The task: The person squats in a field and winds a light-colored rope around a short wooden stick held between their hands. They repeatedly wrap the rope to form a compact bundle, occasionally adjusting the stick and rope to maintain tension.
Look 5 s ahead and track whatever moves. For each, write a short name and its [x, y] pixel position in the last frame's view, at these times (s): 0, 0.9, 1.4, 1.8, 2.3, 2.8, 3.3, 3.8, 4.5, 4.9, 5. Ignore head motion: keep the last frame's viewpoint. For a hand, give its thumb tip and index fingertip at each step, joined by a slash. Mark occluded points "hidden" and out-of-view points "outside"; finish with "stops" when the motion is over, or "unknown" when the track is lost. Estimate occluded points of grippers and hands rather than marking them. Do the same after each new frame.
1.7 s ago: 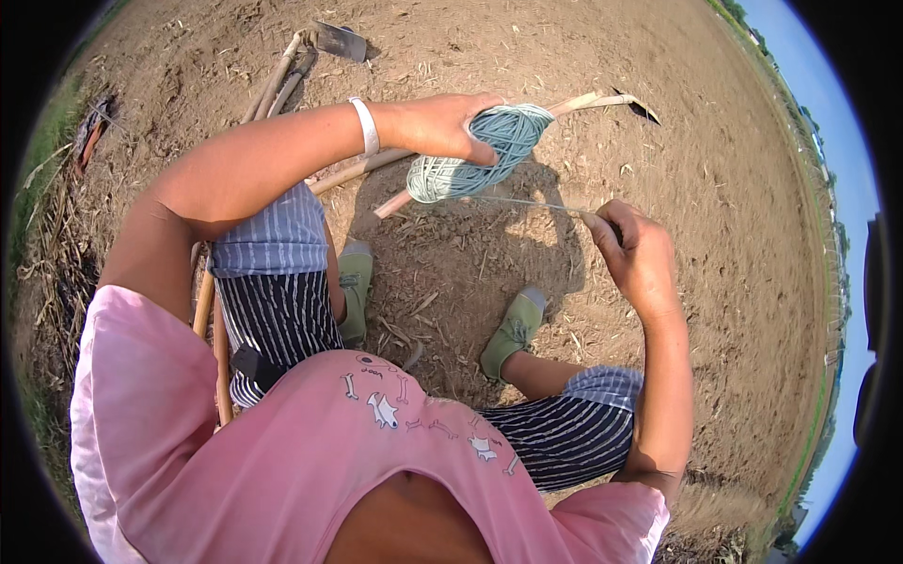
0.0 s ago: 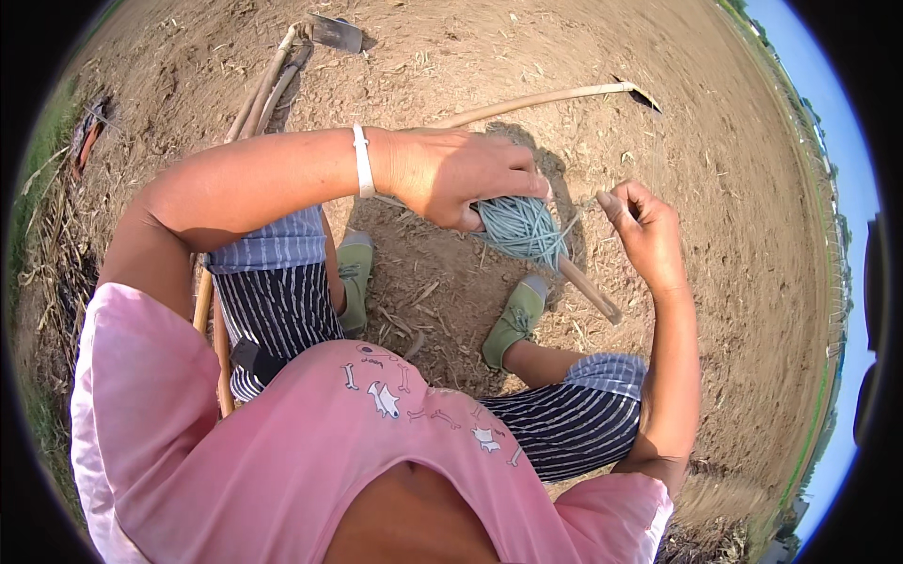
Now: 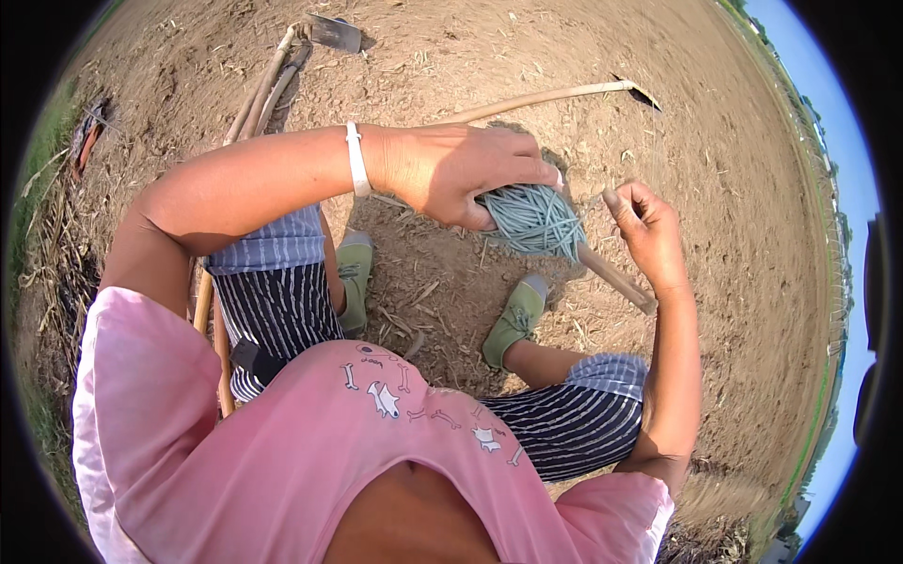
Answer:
wooden stick wound with pale green rope: [519, 216] [463, 120] [523, 102] outside [451, 151] [516, 59] [510, 82] [493, 222] [566, 148] [585, 168] [578, 168]
left hand: [477, 203]/[552, 166] [464, 133]/[485, 81] [507, 126]/[536, 50] outside [445, 166]/[482, 122] [502, 64]/outside [506, 46]/[523, 44] [461, 222]/[524, 182] [578, 127]/[554, 96] [603, 144]/[590, 117] [602, 147]/[594, 125]
right hand: [607, 192]/[614, 211] [588, 203]/[600, 208] [637, 188]/[633, 205] [508, 219]/[507, 225] [598, 198]/[612, 210] [636, 176]/[626, 199] [541, 210]/[544, 210] [615, 192]/[620, 206] [597, 156]/[579, 156] [608, 161]/[582, 166] [606, 159]/[576, 173]

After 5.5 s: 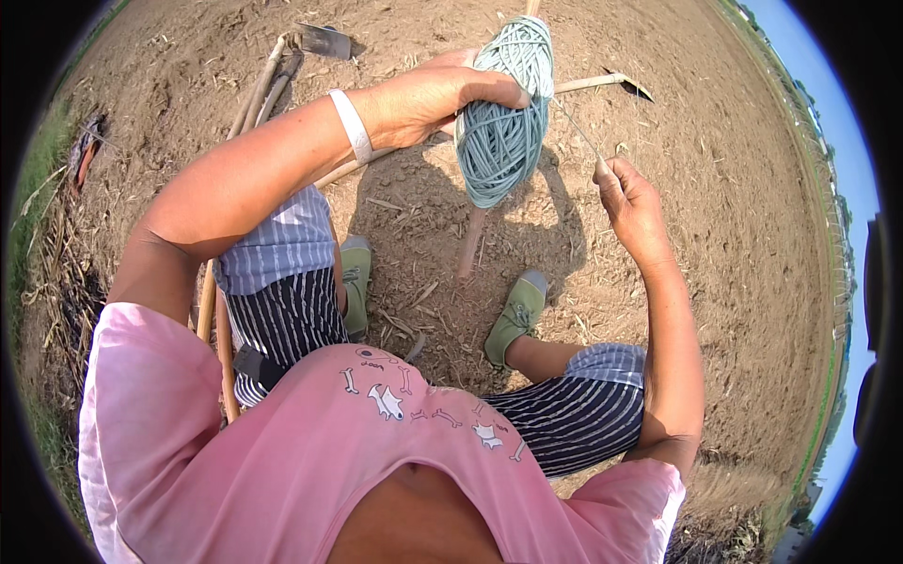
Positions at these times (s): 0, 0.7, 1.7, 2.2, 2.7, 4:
wooden stick wound with pale green rope: [505, 113] [505, 120] [480, 17] [472, 156] [526, 88] [514, 40]
left hand: [530, 102]/[533, 90] [532, 100]/[533, 93] outside [460, 180]/[484, 129] [519, 139]/[531, 43] [525, 72]/[510, 4]
right hand: [596, 165]/[597, 183] [569, 196]/[575, 197] [520, 198]/[513, 201] [585, 206]/[603, 206] [625, 188]/[618, 195] [575, 186]/[563, 188]

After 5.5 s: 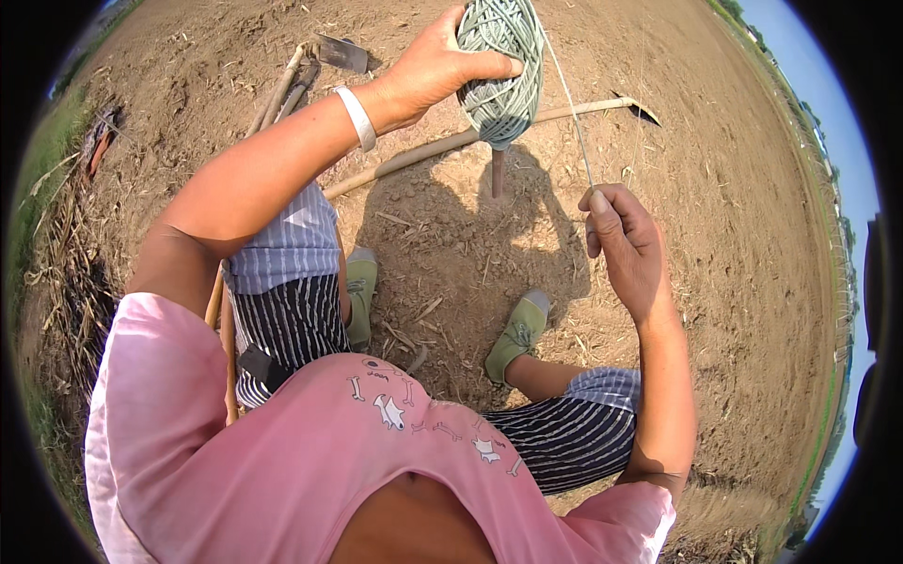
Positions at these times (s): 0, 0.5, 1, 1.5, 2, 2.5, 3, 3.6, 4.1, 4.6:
wooden stick wound with pale green rope: [499, 65] [493, 49] [478, 162] [537, 170] [550, 174] [555, 191] [495, 83] [493, 175] [533, 154] [479, 42]
left hand: [525, 71]/[520, 31] [483, 9]/[495, 10] [478, 180]/[504, 128] [533, 191]/[557, 128] [572, 152]/[557, 138] [572, 198]/[580, 162] [508, 81]/[506, 43] [504, 178]/[514, 145] [501, 178]/[546, 120] [457, 10]/[487, 3]
right hand: [589, 200]/[578, 208] [523, 215]/[515, 190] [572, 224]/[589, 226] [603, 199]/[594, 204] [583, 201]/[568, 193] [585, 188]/[556, 204] [597, 196]/[587, 216] [576, 230]/[590, 233] [619, 208]/[620, 226] [544, 223]/[541, 219]

